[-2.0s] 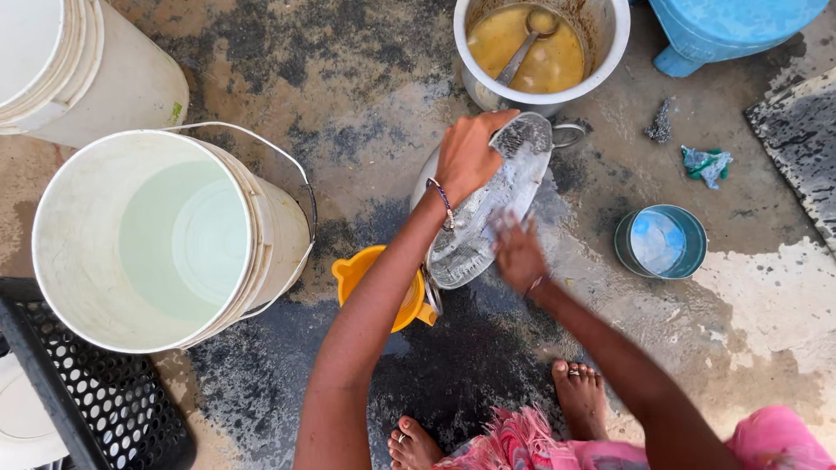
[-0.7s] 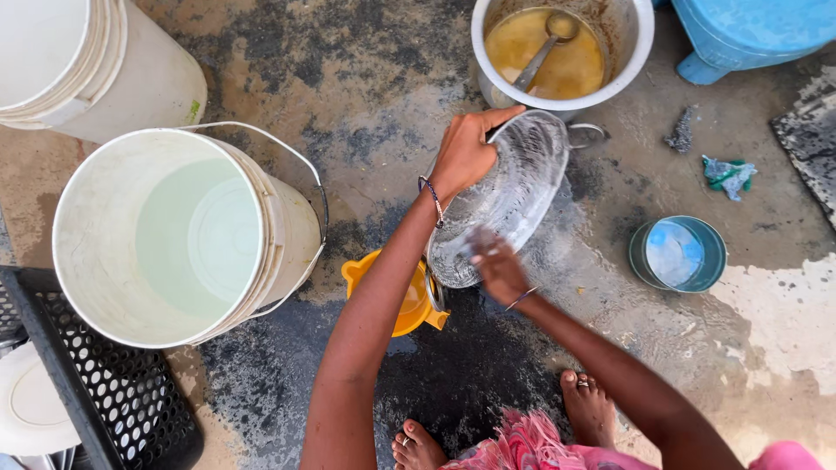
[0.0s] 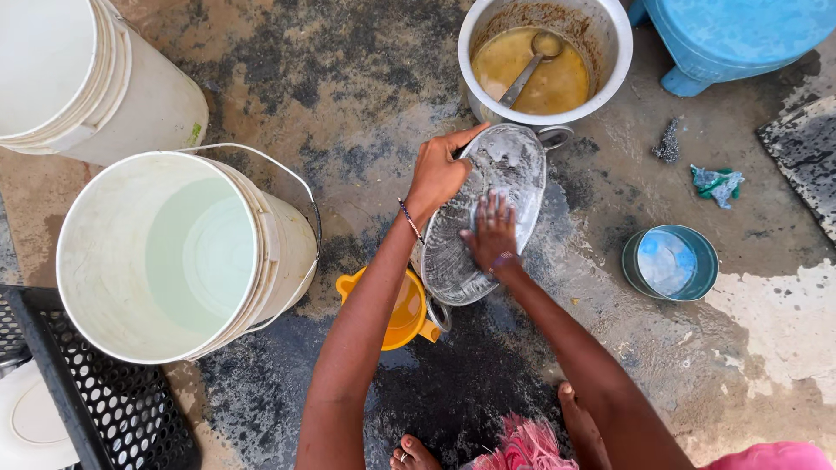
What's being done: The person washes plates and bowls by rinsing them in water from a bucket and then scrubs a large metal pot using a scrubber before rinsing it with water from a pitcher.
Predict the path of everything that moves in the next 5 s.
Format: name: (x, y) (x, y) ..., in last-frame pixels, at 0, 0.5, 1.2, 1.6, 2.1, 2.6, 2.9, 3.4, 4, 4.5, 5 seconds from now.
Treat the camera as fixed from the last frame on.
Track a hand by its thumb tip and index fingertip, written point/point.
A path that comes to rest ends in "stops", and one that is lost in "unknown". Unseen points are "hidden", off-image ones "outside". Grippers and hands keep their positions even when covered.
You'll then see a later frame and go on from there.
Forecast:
two-handled metal wok: (486, 211) (481, 218) (523, 327) (497, 281) (472, 251) (423, 249) (400, 211) (352, 184) (333, 196) stops
yellow plastic pitcher: (392, 308) (392, 308) (392, 308) (392, 308) (392, 308) (392, 308) (392, 308) (392, 308) (398, 288) (351, 329) (218, 223)
square blue scrub pad: (486, 209) (474, 249) (467, 246) (456, 241) hidden hidden hidden (614, 220) (508, 248) (419, 260) (478, 266)
left hand: (462, 167)/(487, 124) (453, 165)/(476, 129) (488, 211)/(473, 186) (434, 211)/(429, 169) (430, 265)/(419, 228) (460, 281)/(475, 244) (447, 251)/(457, 216) (415, 215)/(418, 202) (425, 308)/(427, 296) (408, 345)/(418, 326) (372, 233)/(366, 216)
right hand: (457, 237)/(472, 208) (472, 270)/(470, 234) (519, 146)/(511, 113) (443, 217)/(430, 172) (542, 137)/(509, 125) (529, 155)/(497, 147) (484, 191)/(458, 185) (616, 206)/(610, 192) (542, 217)/(525, 224) (429, 221)/(426, 211) (391, 140)/(386, 128)

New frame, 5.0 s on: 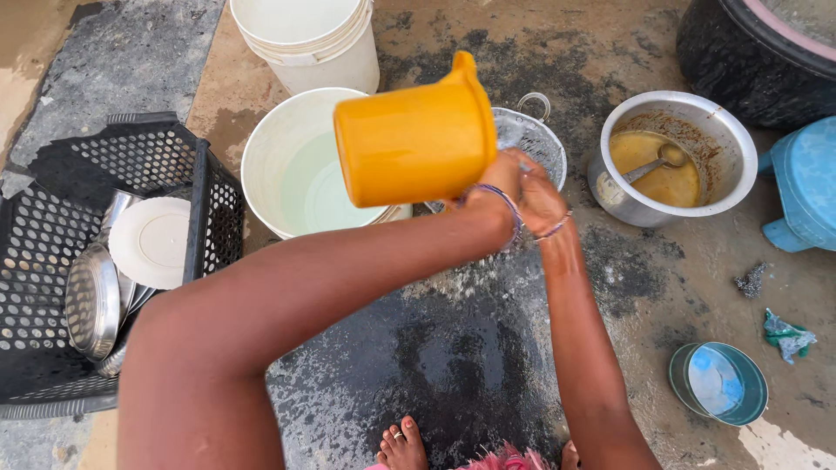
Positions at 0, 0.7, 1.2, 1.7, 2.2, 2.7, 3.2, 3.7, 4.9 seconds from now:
two-handled metal wok: (525, 146) (525, 146) (509, 134) (524, 125) (542, 144) (545, 134) (563, 157) (547, 130) (539, 104)
yellow plastic pitcher: (415, 141) (334, 182) (325, 124) (424, 35) (453, 67) (427, 100) (434, 156) (453, 136) (447, 50)
square blue scrub pad: (559, 285) (624, 328) stops
left hand: (487, 217)/(487, 204) (365, 206)/(366, 207) (335, 154)/(335, 143) (429, 76)/(437, 73) (468, 95)/(469, 102) (425, 121)/(437, 113) (459, 196)/(448, 198) (467, 170)/(463, 174) (486, 101)/(468, 111)
right hand: (524, 165)/(524, 155) (561, 270)/(571, 255) (473, 164)/(474, 155) (517, 81)/(521, 58) (548, 91)/(548, 75) (577, 94)/(571, 89) (547, 243)/(534, 229) (531, 215)/(511, 199) (565, 43)/(560, 52)

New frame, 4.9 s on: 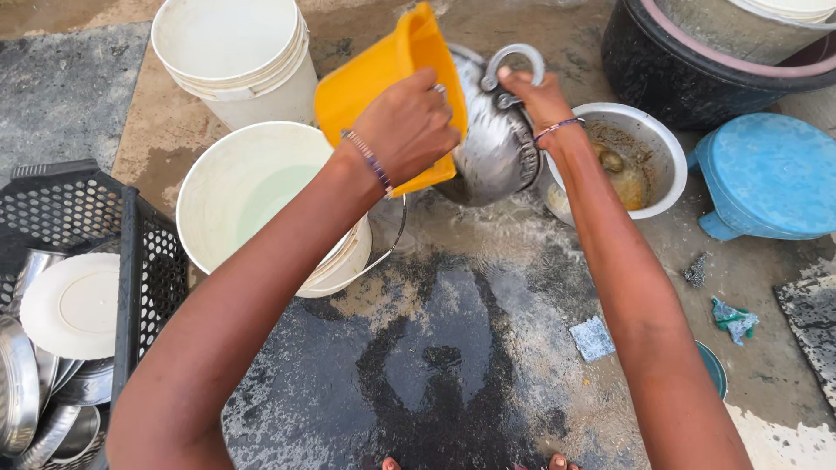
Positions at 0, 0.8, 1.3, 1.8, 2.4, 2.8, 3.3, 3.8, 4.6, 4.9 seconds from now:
two-handled metal wok: (486, 134) (500, 95) (448, 74) (96, 171) (26, 298) (102, 257) stops
yellow plastic pitcher: (389, 102) (274, 232) (274, 232) (274, 232) (274, 232) (274, 232) (333, 206) (310, 219) (406, 174) (438, 238)
large aluminium pot: (617, 163) (617, 163) (617, 163) (617, 163) (617, 163) (617, 163) (617, 163) (617, 163) (598, 207) (588, 223)
steel ladle: (609, 162) (609, 162) (609, 162) (609, 162) (609, 162) (609, 162) (609, 162) (567, 148) (561, 227) (570, 250)
left hand: (435, 139)/(418, 149) (390, 180)/(403, 178) (294, 135)/(322, 123) (57, 300)/(78, 270) (53, 318)/(80, 309) (151, 231)/(144, 219) (329, 195)/(297, 186) (300, 229)/(284, 213) (396, 231)/(392, 212) (428, 276)/(436, 264)
right hand: (504, 74)/(500, 81) outside outside/(568, 1) (461, 134)/(450, 134) (533, 204)/(525, 199) (560, 225)/(556, 219) (609, 175)/(635, 186) (581, 192)/(589, 192) (542, 269)/(556, 268) (543, 240)/(551, 248)

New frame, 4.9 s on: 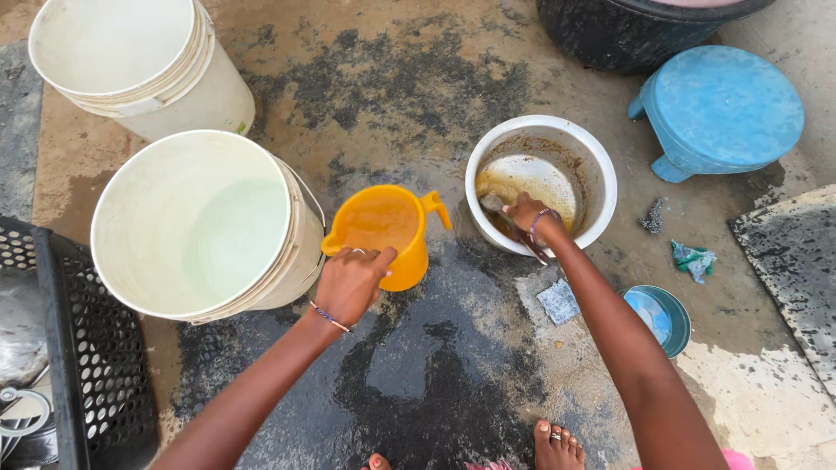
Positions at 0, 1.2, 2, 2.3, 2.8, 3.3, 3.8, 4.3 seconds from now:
large aluminium pot: (541, 185) (546, 182) (543, 185) (554, 185) (517, 164) (476, 138) (479, 147) (471, 142)
steel ladle: (515, 226) (496, 212) (541, 199) (580, 215) (569, 234) (587, 199) (572, 190) (572, 190)
left hand: (379, 275)/(385, 261) (477, 222)/(467, 226) (505, 226)/(494, 218) (494, 200)/(477, 173) (475, 162)/(485, 114) (428, 132)/(429, 93) (422, 145)/(423, 105) (420, 135)/(422, 100)
right hand: (503, 207)/(513, 212) (522, 195)/(511, 189) (560, 171)/(553, 178) (556, 185)/(573, 184) (514, 192)/(516, 177) (580, 170)/(579, 175) (498, 200)/(502, 180) (523, 164)/(521, 148)

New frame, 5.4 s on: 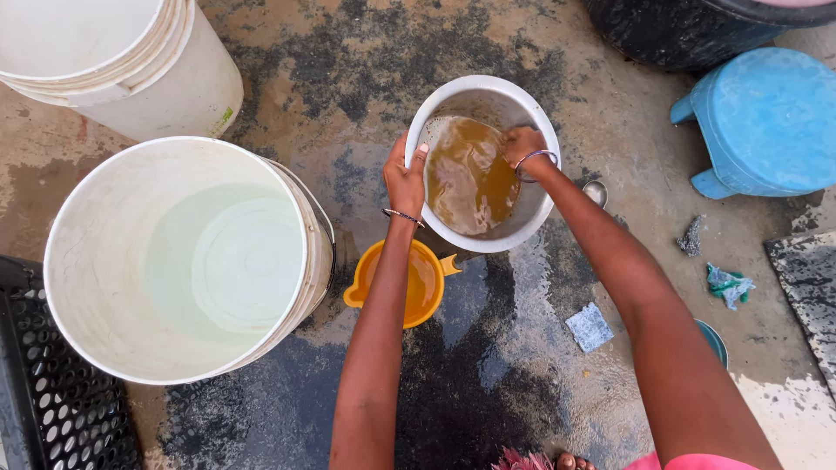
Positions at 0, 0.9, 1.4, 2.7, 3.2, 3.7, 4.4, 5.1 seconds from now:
large aluminium pot: (482, 163) (488, 168) (485, 171) outside (428, 104) (453, 116) stops
steel ladle: (598, 202) (598, 202) (598, 202) (598, 202) (598, 202) (598, 202) (552, 312) (591, 331)
square blue scrub pad: (589, 328) (589, 328) (589, 328) (571, 334) (584, 337) (631, 339) (637, 333) (592, 295)
left hand: (423, 146)/(412, 130) (429, 151)/(420, 134) (430, 173)/(421, 140) (438, 9)/outside (384, 140)/(366, 128) (617, 252)/(618, 222) (536, 312)/(545, 305) (526, 342)/(539, 324)
right hand: (504, 143)/(502, 143) (493, 192)/(487, 193) (480, 121)/(466, 125) (564, 333)/(591, 321) (602, 331)/(609, 329) (632, 341)/(647, 333) (650, 336)/(654, 335) (606, 277)/(600, 293)

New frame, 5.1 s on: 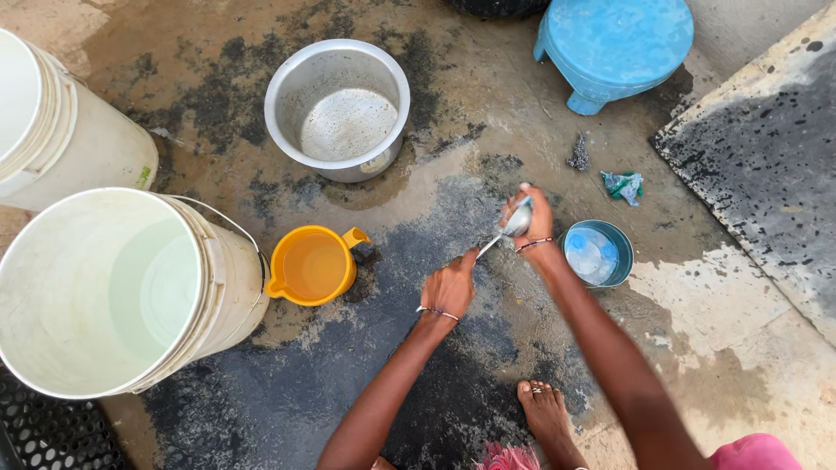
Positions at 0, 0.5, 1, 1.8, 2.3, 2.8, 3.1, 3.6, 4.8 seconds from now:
large aluminium pot: (337, 110) (337, 110) (337, 110) (337, 110) (337, 110) (337, 110) (348, 101) (435, 110) (476, 189)
steel ladle: (498, 238) (475, 250) (466, 250) (441, 262) (413, 245) (385, 252) stops
square blue scrub pad: (520, 215) (484, 231) (466, 240) (465, 295) (480, 317) (589, 234) (601, 233) (570, 237) hidden
left hand: (465, 271)/(471, 252) (469, 276)/(472, 237) (465, 221)/(463, 213) (411, 224)/(421, 209) (374, 199)/(384, 189) (401, 186)/(386, 177) (346, 150)/(329, 153) (397, 151)/(399, 162) (488, 190)/(520, 162)
right hand: (521, 195)/(519, 210) (498, 226)/(492, 224) (471, 239)/(470, 235) (454, 283)/(467, 281) (469, 311)/(485, 306) (590, 243)/(603, 229) (589, 247)/(591, 235) (585, 239)/(589, 228) (492, 237)/(484, 221)

